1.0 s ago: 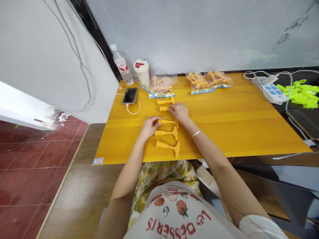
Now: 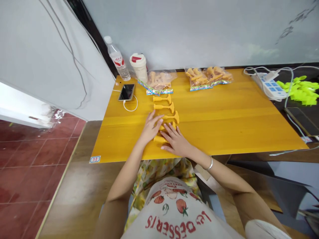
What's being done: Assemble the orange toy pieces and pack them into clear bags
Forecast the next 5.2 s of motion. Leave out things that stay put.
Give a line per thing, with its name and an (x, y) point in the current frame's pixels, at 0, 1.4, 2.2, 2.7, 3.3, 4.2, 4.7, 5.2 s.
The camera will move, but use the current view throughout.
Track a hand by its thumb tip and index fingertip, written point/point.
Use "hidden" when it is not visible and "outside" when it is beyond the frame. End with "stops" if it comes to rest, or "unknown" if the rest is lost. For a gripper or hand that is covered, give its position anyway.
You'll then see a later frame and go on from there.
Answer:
empty clear plastic bag: (151, 80) (151, 80) (151, 80) (151, 80) (151, 80) (166, 76) stops
left hand: (161, 120)/(163, 116) (148, 102)/(147, 98) (148, 108)/(151, 103) (151, 101)/(152, 97) (154, 88)/(157, 85) (153, 75)/(155, 75) (154, 88)/(156, 86) (155, 100)/(157, 96)
right hand: (161, 149)/(160, 132) (176, 106)/(178, 99) (177, 107)/(179, 100) (178, 108)/(180, 101) unknown

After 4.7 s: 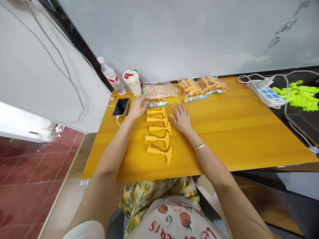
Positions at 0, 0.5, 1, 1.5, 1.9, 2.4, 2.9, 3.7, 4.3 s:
orange T-handled corkscrew: (159, 112) (157, 109) (159, 112) (156, 117) (154, 120) (154, 118) (164, 106) (163, 109) (163, 109)
orange corkscrew cap: (151, 112) (148, 110) (149, 114) (146, 117) (144, 120) (145, 116) (139, 110) (146, 112) (145, 113)
left hand: (147, 103)/(149, 100) (148, 113)/(151, 109) (151, 116)/(151, 111) (142, 110)/(145, 116) (142, 113)/(141, 119) (138, 110)/(143, 117) (135, 107)/(137, 112) (146, 113)/(144, 110) (149, 122)/(151, 118)
right hand: (171, 117)/(172, 110) (172, 118)/(170, 113) (161, 113)/(162, 113) (161, 118)/(158, 116) (161, 122)/(155, 123) (157, 120)/(154, 118) (172, 110)/(167, 111) (168, 113)/(165, 110) (162, 125)/(162, 124)

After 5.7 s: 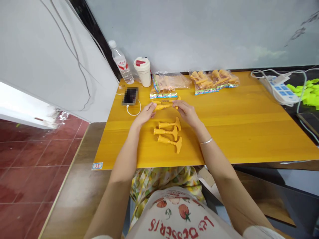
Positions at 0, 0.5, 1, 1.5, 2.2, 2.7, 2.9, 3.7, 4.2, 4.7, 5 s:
orange T-handled corkscrew: (169, 106) (173, 104) (175, 108) stops
orange T-handled corkscrew: (172, 124) (172, 124) (172, 124) (172, 124) (172, 124) (172, 123) (170, 123) (174, 138) (172, 122) (170, 119) (173, 119)
orange corkscrew cap: (162, 125) (162, 125) (162, 125) (162, 125) (162, 126) (162, 122) (160, 121) (162, 147) (162, 125) (160, 118) (152, 119)
right hand: (176, 107)/(171, 107) (177, 105)/(176, 100) (178, 108)/(179, 103) (178, 107)/(180, 100) (180, 108)/(179, 101) (178, 106)/(178, 103) (179, 106)/(177, 103) (177, 130)/(176, 123) (180, 121)/(173, 121) (173, 122)/(170, 118) (181, 121)/(175, 125)

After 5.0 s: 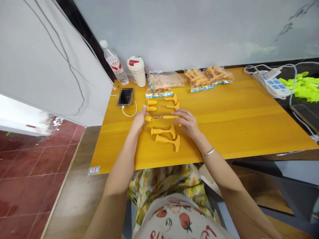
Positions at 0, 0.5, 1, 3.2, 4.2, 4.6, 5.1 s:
orange T-handled corkscrew: (170, 117) (173, 116) (173, 117) (174, 123) stops
orange T-handled corkscrew: (166, 131) (166, 131) (166, 131) (175, 124) (169, 135) (175, 126) (173, 127)
orange corkscrew cap: (155, 131) (155, 131) (155, 131) hidden (156, 135) (147, 121) (150, 122)
left hand: (145, 104)/(148, 116) (155, 114)/(152, 114) (157, 117)/(154, 112) (171, 124)/(174, 121) (152, 127)/(154, 130) (149, 121)/(147, 118) (150, 124)/(152, 119)
right hand: (178, 119)/(173, 123) (176, 116)/(177, 113) (177, 117)/(178, 109) unknown

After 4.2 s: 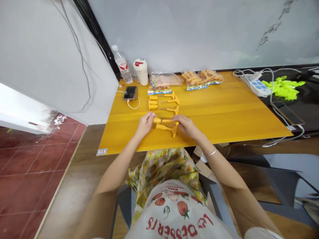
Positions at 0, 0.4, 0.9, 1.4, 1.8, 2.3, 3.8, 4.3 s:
orange T-handled corkscrew: (168, 121) (173, 116) stops
orange corkscrew cap: (157, 120) (149, 112) (151, 113) (152, 111) stops
left hand: (154, 115)/(155, 118) (150, 113)/(149, 110) (151, 116)/(153, 111) (150, 116)/(153, 109) (150, 115)/(153, 108) (147, 117)/(150, 106) (153, 123)/(151, 126) (151, 120)/(155, 124)
right hand: (177, 123)/(173, 122) (177, 115)/(177, 117) (175, 117)/(179, 120) (176, 115)/(179, 109) (171, 108)/(172, 107) (174, 111)/(174, 109) (172, 135)/(170, 135) (170, 128)/(170, 121)

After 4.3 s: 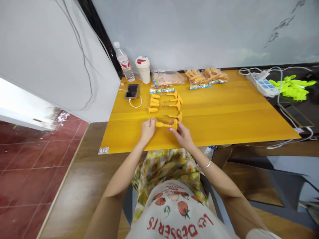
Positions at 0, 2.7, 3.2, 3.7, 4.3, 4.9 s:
orange corkscrew cap: (159, 124) (154, 118) stops
left hand: (153, 120)/(157, 124) (152, 117)/(150, 114) (152, 117)/(151, 114) (154, 118)/(153, 115) (151, 102)/(148, 99) (147, 99)/(149, 95)

